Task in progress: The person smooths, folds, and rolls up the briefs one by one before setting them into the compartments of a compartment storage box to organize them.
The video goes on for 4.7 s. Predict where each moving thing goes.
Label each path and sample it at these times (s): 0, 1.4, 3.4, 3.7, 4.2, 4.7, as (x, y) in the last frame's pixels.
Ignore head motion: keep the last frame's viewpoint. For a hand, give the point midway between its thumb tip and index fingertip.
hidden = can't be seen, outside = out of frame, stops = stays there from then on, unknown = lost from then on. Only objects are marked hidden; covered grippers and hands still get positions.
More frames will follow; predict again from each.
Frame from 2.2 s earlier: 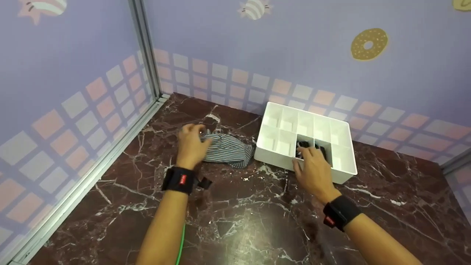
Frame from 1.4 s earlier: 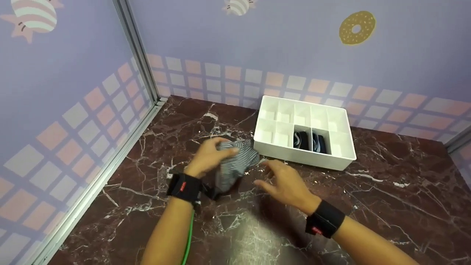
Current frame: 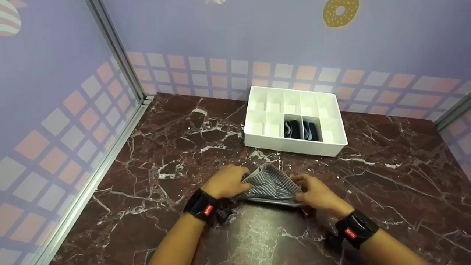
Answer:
gray striped boxer briefs: (271, 185) (274, 183) (278, 178) (275, 183) (279, 186) (281, 186)
left hand: (248, 180) (248, 169) unknown
right hand: (291, 184) (288, 202) (306, 178) (299, 185) (315, 189) (321, 178)

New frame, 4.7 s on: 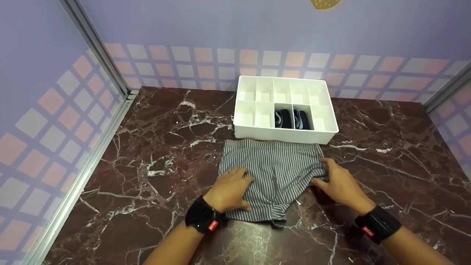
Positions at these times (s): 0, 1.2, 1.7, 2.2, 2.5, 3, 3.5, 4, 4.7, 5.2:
gray striped boxer briefs: (273, 177) (278, 178) (278, 180) (278, 180) (279, 181) (277, 181) (278, 183) (278, 187) (275, 194) (270, 197)
left hand: (250, 192) (249, 191) (249, 191) (249, 191) (249, 192) (249, 193) (249, 193) (241, 193) (215, 184) (206, 200)
right hand: (313, 166) (337, 186) (330, 192) (339, 197) (342, 189) (301, 197) (293, 212) (311, 202) (252, 148) (227, 142)

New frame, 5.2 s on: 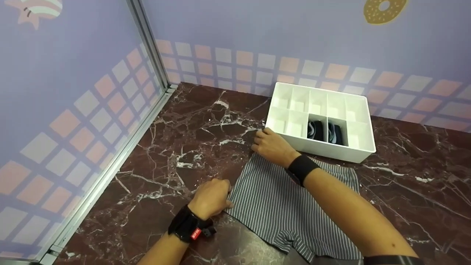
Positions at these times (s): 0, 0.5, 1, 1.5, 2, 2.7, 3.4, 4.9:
gray striped boxer briefs: (293, 208) (298, 207) (316, 208) (328, 210) (340, 209) (341, 203) (341, 212) (330, 216)
left hand: (229, 199) (229, 204) (254, 207) (290, 212) (322, 223) (356, 239) (329, 222) (289, 233)
right hand: (256, 146) (264, 138) (284, 135) (314, 139) (338, 148) (356, 160) (354, 171) (321, 172)

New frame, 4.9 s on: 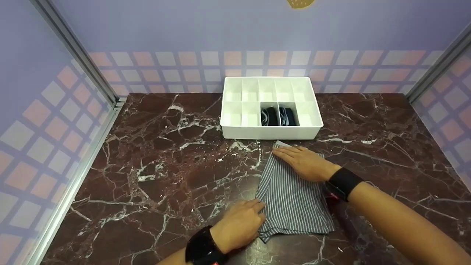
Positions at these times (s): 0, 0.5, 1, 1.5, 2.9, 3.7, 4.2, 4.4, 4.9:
gray striped boxer briefs: (293, 194) (281, 196) (268, 193) (265, 187) (264, 186) (262, 194) (264, 192) (265, 190) (265, 183)
left hand: (258, 219) (237, 202) (228, 186) (234, 177) (234, 205) (224, 218) (222, 212) (222, 205) (219, 180)
right hand: (280, 154) (290, 163) (291, 177) (288, 183) (296, 211) (303, 212) (310, 211) (309, 205) (302, 180)

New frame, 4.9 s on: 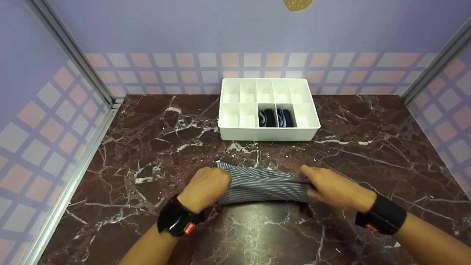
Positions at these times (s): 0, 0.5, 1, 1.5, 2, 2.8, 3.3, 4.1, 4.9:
left hand: (217, 182) (220, 162) (224, 156) (235, 177) (229, 181) (228, 184) (227, 191) (253, 227) (264, 225)
right hand: (300, 181) (293, 159) (287, 155) (281, 167) (284, 167) (290, 171) (292, 165) (274, 150) (269, 166)

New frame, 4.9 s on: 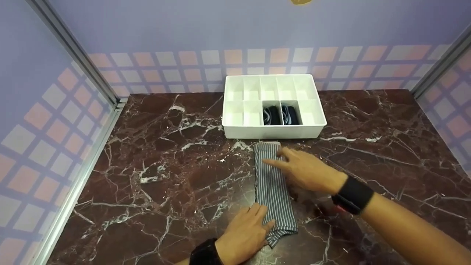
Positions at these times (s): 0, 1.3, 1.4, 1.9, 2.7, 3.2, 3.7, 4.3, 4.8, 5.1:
gray striped boxer briefs: (272, 191) (271, 182) (271, 182) (270, 180) (270, 176) (269, 175) (270, 174) stops
left hand: (269, 224) (263, 207) (265, 205) (264, 204) (260, 207) (261, 203) (260, 191) stops
right hand: (274, 165) (278, 219) (277, 216) (275, 207) (273, 209) (274, 203) (274, 196) (275, 195) stops

